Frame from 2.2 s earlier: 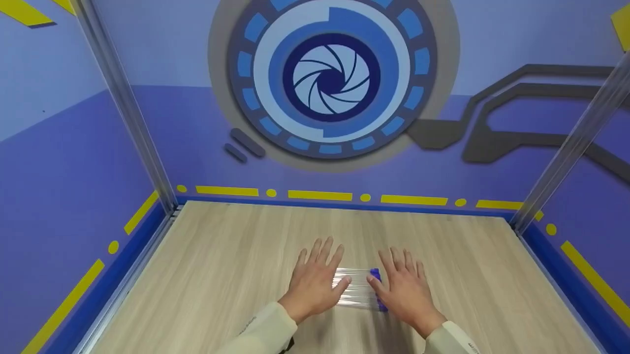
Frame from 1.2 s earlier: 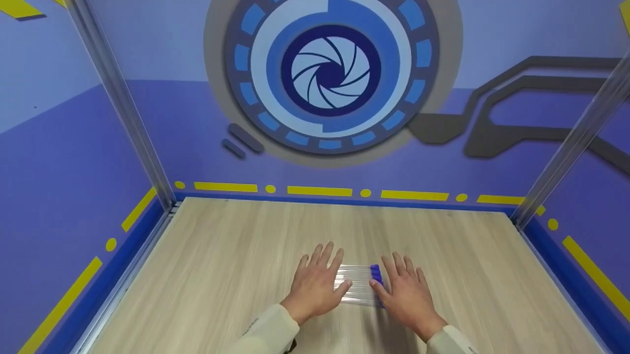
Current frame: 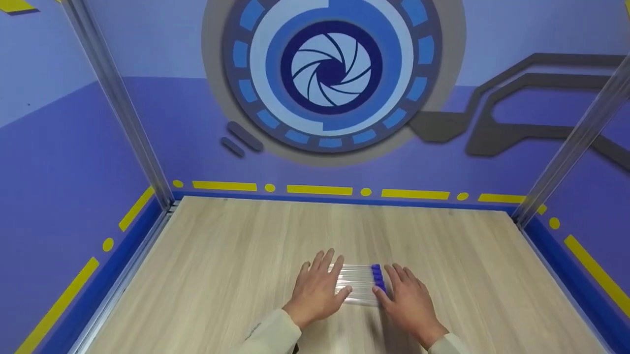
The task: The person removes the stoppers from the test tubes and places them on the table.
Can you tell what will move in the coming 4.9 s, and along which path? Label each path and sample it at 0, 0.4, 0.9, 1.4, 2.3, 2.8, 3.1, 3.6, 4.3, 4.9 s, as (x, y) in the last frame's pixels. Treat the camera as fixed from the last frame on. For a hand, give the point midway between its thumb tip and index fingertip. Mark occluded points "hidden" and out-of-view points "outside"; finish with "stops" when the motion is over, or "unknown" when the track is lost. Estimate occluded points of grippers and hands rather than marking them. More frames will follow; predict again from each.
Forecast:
left hand: (351, 274) (351, 277) (351, 281) (353, 285) (351, 292) (351, 294) (349, 297) (348, 298) (346, 301) (346, 304)
right hand: (383, 280) (383, 284) (385, 289) (387, 293) (386, 304) (386, 307) stops

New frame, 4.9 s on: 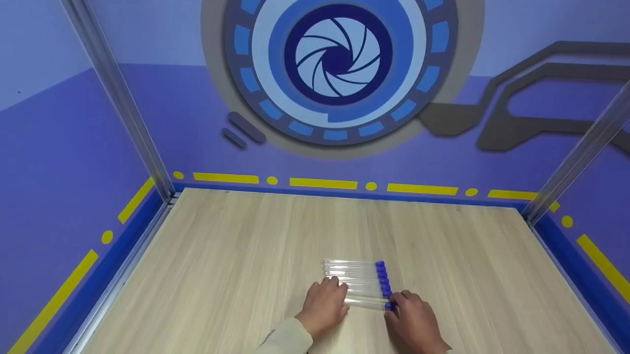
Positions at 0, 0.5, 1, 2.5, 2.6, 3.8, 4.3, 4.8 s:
right hand: (392, 309) (393, 312) (393, 309) (384, 301) stops

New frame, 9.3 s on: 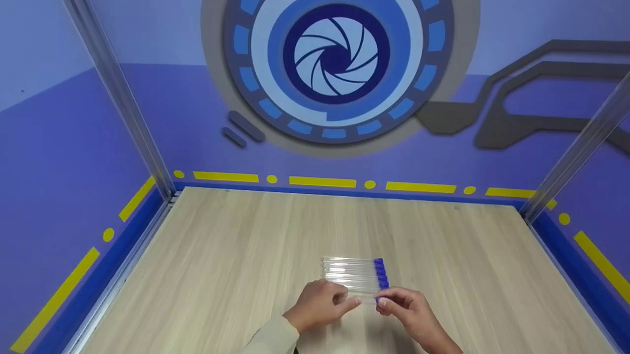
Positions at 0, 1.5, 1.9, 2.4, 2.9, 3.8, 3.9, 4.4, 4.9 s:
right hand: (381, 301) (379, 308) (379, 306) (381, 295) (380, 293) (381, 298) (381, 298) (383, 294) (388, 290)

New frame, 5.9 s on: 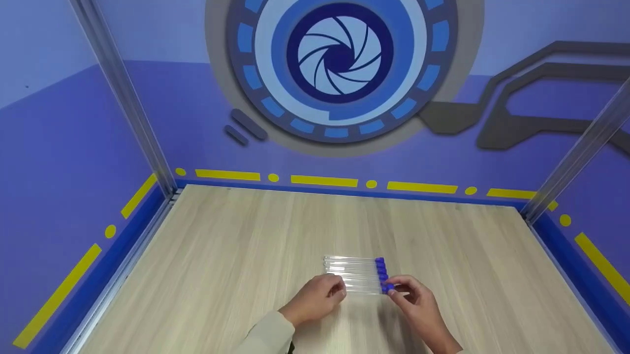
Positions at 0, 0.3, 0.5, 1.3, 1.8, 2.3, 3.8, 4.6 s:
clear test tube: (352, 290) (353, 291) (353, 291) (350, 298) (349, 304) stops
blue stopper: (389, 287) (390, 288) (390, 288) (388, 294) (390, 301) (391, 303) stops
left hand: (348, 296) (347, 295) (346, 296) (345, 301) (342, 303) stops
right hand: (392, 289) (393, 290) (393, 290) (390, 296) (392, 302) (394, 305) stops

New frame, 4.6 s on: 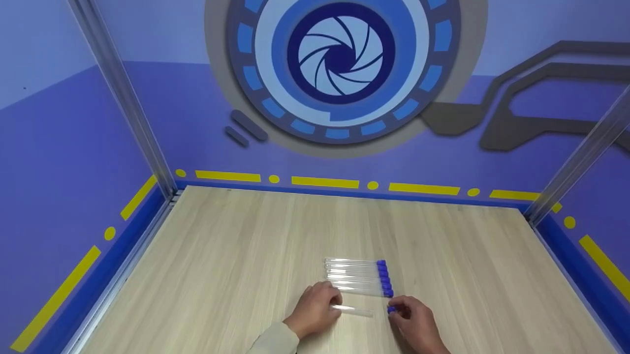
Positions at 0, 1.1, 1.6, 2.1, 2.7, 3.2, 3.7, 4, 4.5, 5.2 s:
left hand: (341, 311) (343, 313) (346, 312) (344, 295) stops
right hand: (394, 312) (391, 315) (397, 303) (399, 296) (396, 293) (396, 293) (394, 294) stops

